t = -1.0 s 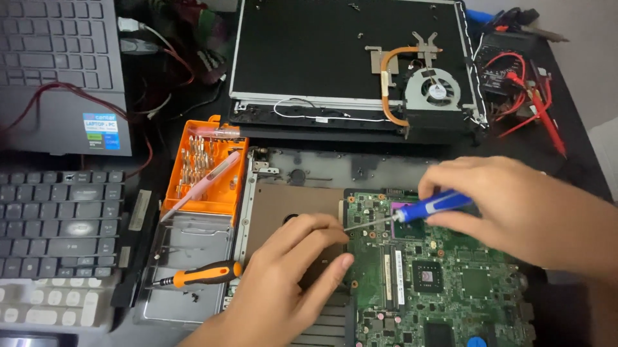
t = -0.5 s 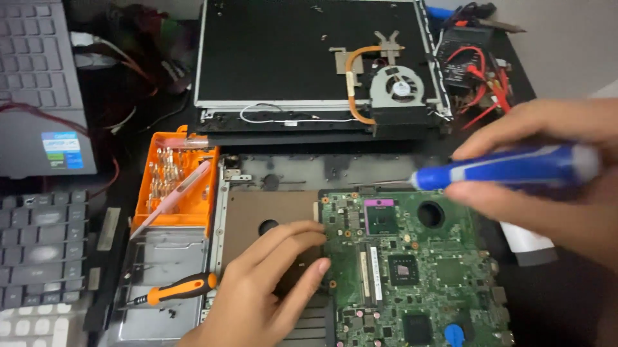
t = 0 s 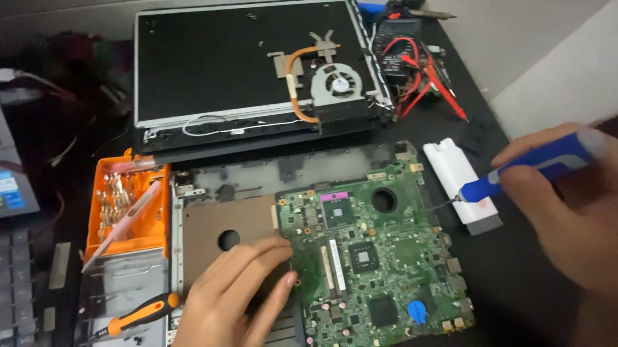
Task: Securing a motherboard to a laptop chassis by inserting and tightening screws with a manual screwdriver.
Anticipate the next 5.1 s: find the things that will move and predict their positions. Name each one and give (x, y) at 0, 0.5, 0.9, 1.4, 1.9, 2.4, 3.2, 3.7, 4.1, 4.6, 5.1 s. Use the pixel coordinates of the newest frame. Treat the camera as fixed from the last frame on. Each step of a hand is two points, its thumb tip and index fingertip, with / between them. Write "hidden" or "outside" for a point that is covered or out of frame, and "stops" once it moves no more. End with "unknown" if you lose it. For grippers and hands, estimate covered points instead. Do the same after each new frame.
blue and gray screwdriver: (512, 175) (564, 248) (551, 248) (533, 244) (522, 263) (517, 278) (525, 270) (503, 227) (504, 237) stops
left hand: (293, 274)/(295, 256) (337, 324)/(339, 289) outside/(473, 338) (466, 320)/(474, 302) (467, 331)/(470, 303) (465, 335)/(468, 305) (464, 337)/(469, 302) (470, 329)/(471, 305) (471, 322)/(470, 305) stops
right hand: (508, 162)/(500, 162) (588, 225)/(575, 230) (563, 228)/(574, 234) (529, 228)/(548, 231) (514, 250)/(535, 251) (510, 271)/(531, 267) (518, 260)/(542, 257) (477, 234)/(526, 228) (497, 232)/(518, 237) (508, 227)/(515, 223) (504, 226)/(516, 226)

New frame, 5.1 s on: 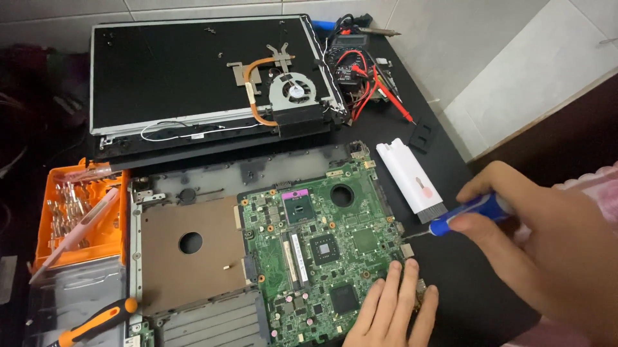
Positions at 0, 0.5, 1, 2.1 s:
right hand: (456, 211)/(467, 211) (455, 224)/(453, 206) (445, 203)/(457, 194) (448, 227)/(433, 169)

